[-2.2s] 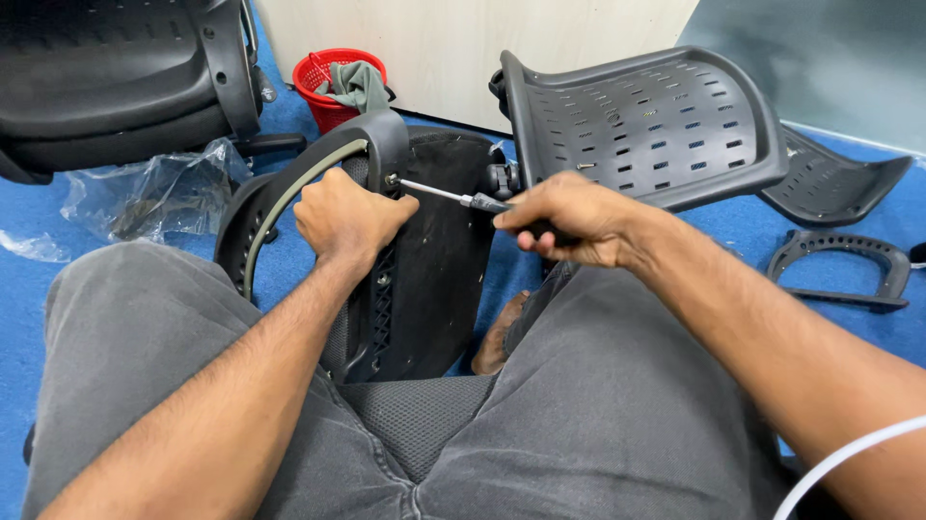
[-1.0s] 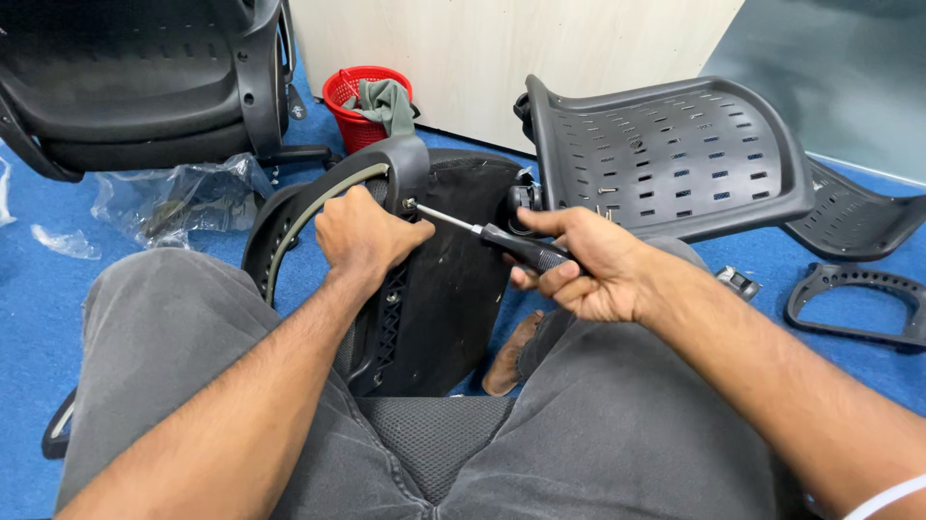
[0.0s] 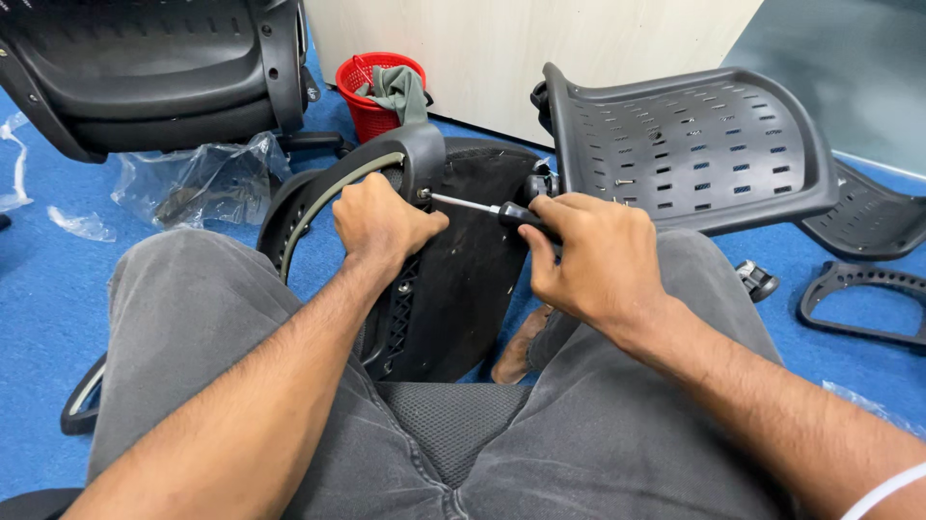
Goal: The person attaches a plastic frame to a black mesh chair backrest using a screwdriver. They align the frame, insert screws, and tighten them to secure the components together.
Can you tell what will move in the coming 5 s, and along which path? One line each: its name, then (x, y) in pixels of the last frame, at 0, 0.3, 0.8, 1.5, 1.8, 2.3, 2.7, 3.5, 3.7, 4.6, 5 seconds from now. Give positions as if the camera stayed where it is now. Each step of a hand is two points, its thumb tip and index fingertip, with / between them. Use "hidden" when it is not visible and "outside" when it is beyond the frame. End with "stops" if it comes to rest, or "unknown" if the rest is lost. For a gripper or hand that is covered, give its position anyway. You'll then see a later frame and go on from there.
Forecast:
left hand: (435, 222)/(391, 205) (433, 224)/(391, 211) (439, 217)/(396, 203) (431, 216)/(381, 199) (433, 211)/(380, 196) (429, 206)/(379, 198) (429, 205)/(375, 197) (432, 212)/(376, 205) (433, 211)/(377, 201) (442, 213)/(390, 189) (445, 212)/(378, 172)
right hand: (530, 247)/(541, 237) (527, 243)/(523, 256) (529, 241)/(539, 233) (518, 239)/(528, 226) (521, 231)/(520, 240) (514, 215)/(520, 221) (530, 230)/(537, 223) (525, 215)/(525, 228) (535, 220)/(528, 227) (534, 244)/(530, 217) (528, 245)/(516, 213)

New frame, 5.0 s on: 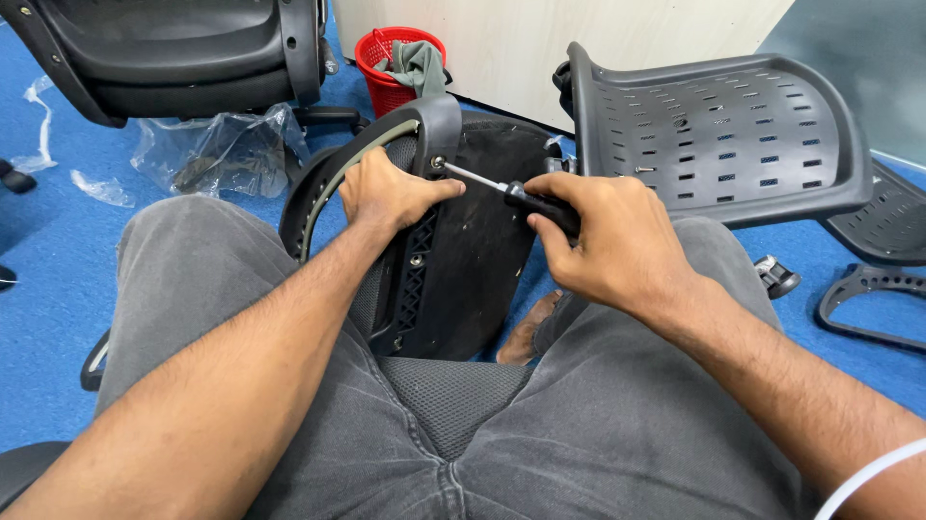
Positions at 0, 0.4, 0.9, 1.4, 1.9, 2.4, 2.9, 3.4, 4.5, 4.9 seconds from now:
black-handled screwdriver: (514, 192) (514, 184) (498, 204) (513, 174) (505, 184) (505, 193) (517, 194) (518, 248) (611, 134) (624, 157)
black mesh chair cushion: (463, 241) (463, 238) (460, 247) (462, 242) (459, 244) (457, 246) (461, 241) (432, 226) (398, 228) (394, 201)
black plastic loop frame with gray trim: (370, 178) (367, 170) (363, 174) (370, 170) (369, 173) (365, 174) (371, 170) (345, 177) (324, 225) (340, 185)
left hand: (456, 190)/(391, 147) (451, 186)/(397, 149) (444, 188)/(396, 159) (449, 184)/(401, 153) (448, 190)/(397, 162) (442, 193)/(396, 168) (455, 190)/(395, 168) (388, 166)/(347, 166) (368, 190)/(275, 149) (383, 158)/(320, 120)
right hand: (538, 224)/(528, 191) (534, 211)/(533, 175) (506, 205)/(503, 215) (561, 201)/(530, 174) (526, 200)/(514, 180) (520, 202)/(531, 191) (544, 195)/(536, 218) (536, 248)/(523, 267) (584, 155)/(596, 167) (614, 180)/(647, 175)

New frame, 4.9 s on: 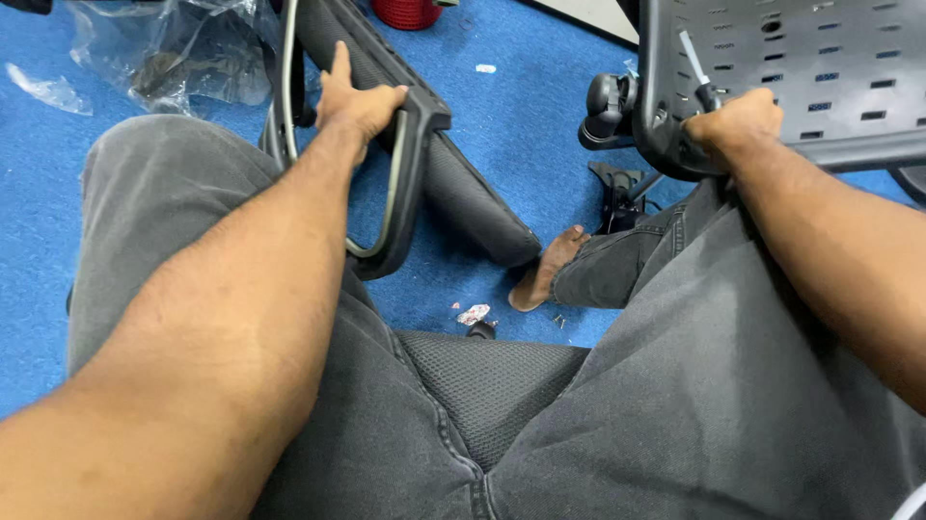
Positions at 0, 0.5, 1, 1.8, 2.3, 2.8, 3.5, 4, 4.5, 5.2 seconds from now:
black-handled screwdriver: (706, 94) (703, 91) (701, 92) (478, 182) (549, 148) (536, 129) (557, 183) (566, 160) (513, 179) (503, 146)
black mesh chair cushion: (420, 144) (407, 196) (407, 220) (410, 156) (470, 135) (482, 129) (485, 133) (446, 196) (439, 193) (438, 186)
black plastic loop frame with gray trim: (354, 123) (315, 171) (313, 206) (349, 87) (414, 103) (422, 97) (426, 97) (365, 116) (357, 117) (381, 113)
silver screw: hidden hidden (667, 108) (448, 178) (524, 141) hidden hidden (536, 166) (483, 184) (470, 146)
left hand: (408, 89)/(328, 35) (362, 126)/(321, 176) (376, 190)/(348, 216) (429, 117)/(374, 113) (475, 77)/(430, 79) (506, 151)/(464, 80) (540, 176)/(483, 201) (427, 198)/(378, 191) (424, 207)/(390, 198) (459, 231)/(384, 231)
right hand: (689, 124)/(733, 119) (686, 121)/(710, 123) (673, 109)/(669, 124) (445, 179)/(439, 191) (519, 150)/(508, 167) (528, 146)/(539, 152) (536, 178)/(529, 194) (535, 167)/(533, 189) (485, 190)/(482, 206) (472, 147)/(465, 164)

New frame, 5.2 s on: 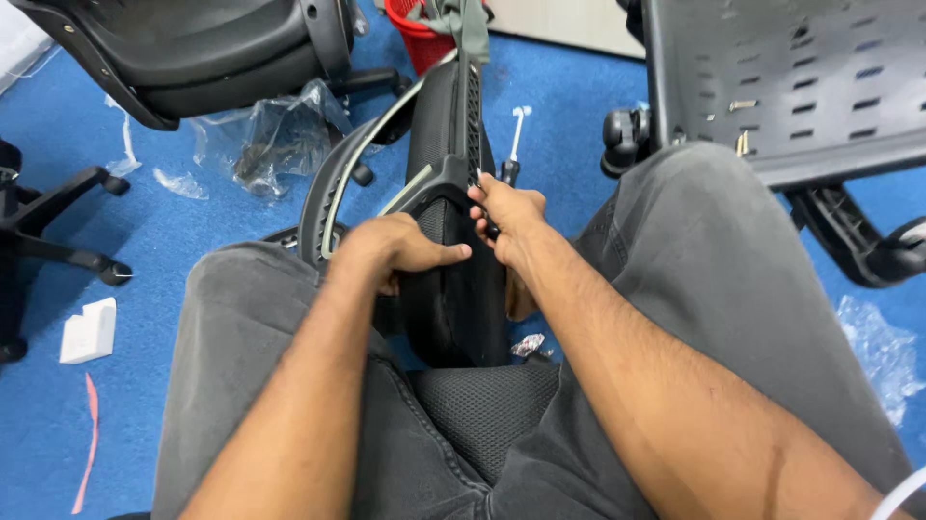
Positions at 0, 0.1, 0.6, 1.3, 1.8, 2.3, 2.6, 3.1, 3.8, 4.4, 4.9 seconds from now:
black-handled screwdriver: (509, 169) (512, 169) (497, 197) (468, 173) (462, 182) (474, 175) (476, 173) (492, 189) (498, 203) (472, 206) (472, 201)
black mesh chair cushion: (449, 217) (458, 210) (453, 213) (450, 214) (446, 226) (433, 233) (430, 232) (435, 229) (431, 223) (431, 234) (436, 248)
black plastic loop frame with gray trim: (391, 162) (398, 152) (390, 155) (367, 148) (351, 169) (349, 180) (348, 178) (352, 189) (356, 202) (337, 191) (332, 201)
silver screw: (479, 173) (482, 170) (468, 194) (435, 194) (431, 202) (447, 199) (447, 197) (464, 205) hidden hidden hidden
left hand: (470, 255)/(407, 261) (453, 243)/(383, 259) (431, 180)/(384, 189) (413, 179)/(369, 185) (422, 192)/(378, 195) (431, 196)/(390, 202) (433, 193)/(389, 209) (452, 214)/(401, 221) (478, 234)/(428, 225) (460, 196)/(417, 204) (459, 203)/(416, 214)
right hand: (481, 174)/(476, 191) (482, 174)/(477, 189) (471, 201)/(463, 210) (445, 190)/(443, 214) (439, 191)/(443, 214) (458, 185)/(459, 204) (460, 184)/(462, 202) (473, 196)/(470, 207) (476, 206)/(485, 220) (464, 215)/(462, 224) (460, 220)/(465, 225)

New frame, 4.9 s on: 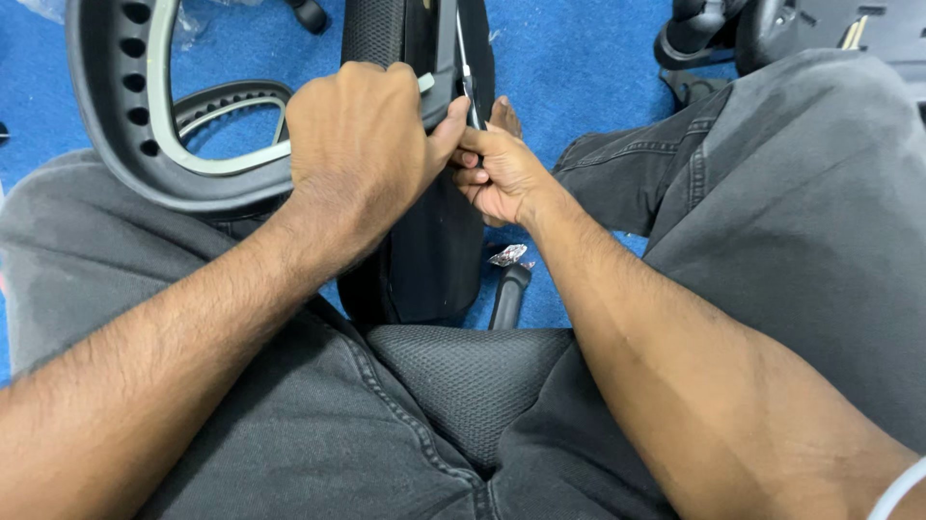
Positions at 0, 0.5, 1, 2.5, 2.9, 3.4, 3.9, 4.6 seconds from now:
black-handled screwdriver: (472, 101) (455, 103) (463, 76) (466, 98) (522, 60) (547, 106) (536, 98) (532, 108)
black mesh chair cushion: (420, 173) (409, 167) (395, 165) (420, 123) (431, 134) (429, 116) (417, 116) (419, 115)
black plastic loop frame with gray trim: (253, 79) (230, 85) (203, 86) (325, 32) (322, 39) (312, 28) (293, 30) (294, 28)
left hand: (460, 107)/(392, 117) (439, 132)/(382, 120) (421, 127)/(350, 121) (430, 122)/(324, 43) (440, 122)/(327, 50) (384, 53)/(319, 137) (378, 53)/(319, 114) (387, 59)/(326, 107)
right hand: (452, 126)/(459, 135) (437, 146)/(437, 140) (425, 123)/(426, 123) (457, 80)/(446, 133) (520, 48)/(530, 106) (572, 128)/(554, 93) (562, 117)/(555, 88) (554, 124)/(549, 96)

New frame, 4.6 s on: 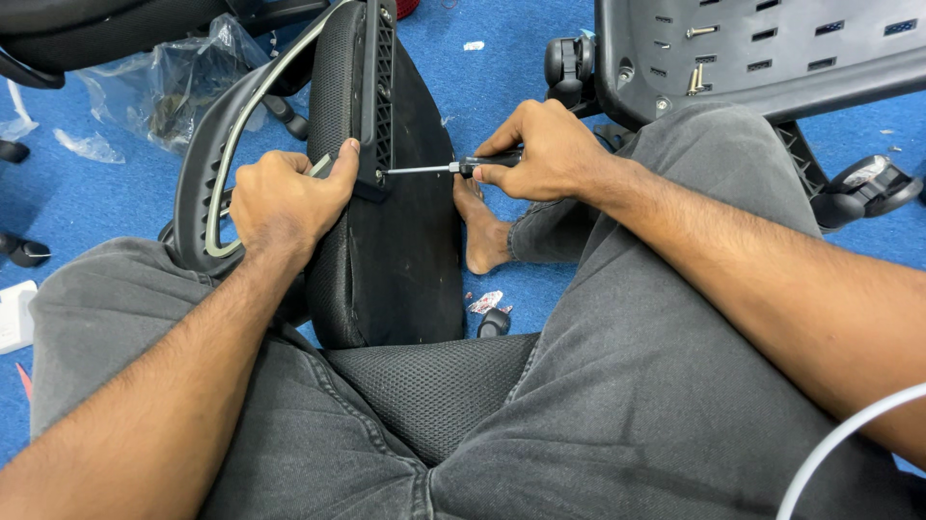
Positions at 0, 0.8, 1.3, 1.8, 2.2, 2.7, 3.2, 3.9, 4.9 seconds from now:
left hand: (353, 150)/(315, 190) (351, 149)/(312, 171) (355, 148)/(311, 160) (361, 149)/(319, 159) (362, 149)/(319, 158) (362, 148)/(319, 158) (365, 151)/(324, 162) (364, 147)/(328, 160) (365, 149)/(333, 166)
right hand: (485, 176)/(480, 157) (490, 186)/(494, 168) (495, 176)/(492, 174) (499, 194)/(512, 190) (487, 178)/(488, 190) (499, 168)/(505, 186) (492, 152)/(515, 179) (500, 167)/(504, 189) (505, 166)/(507, 169)

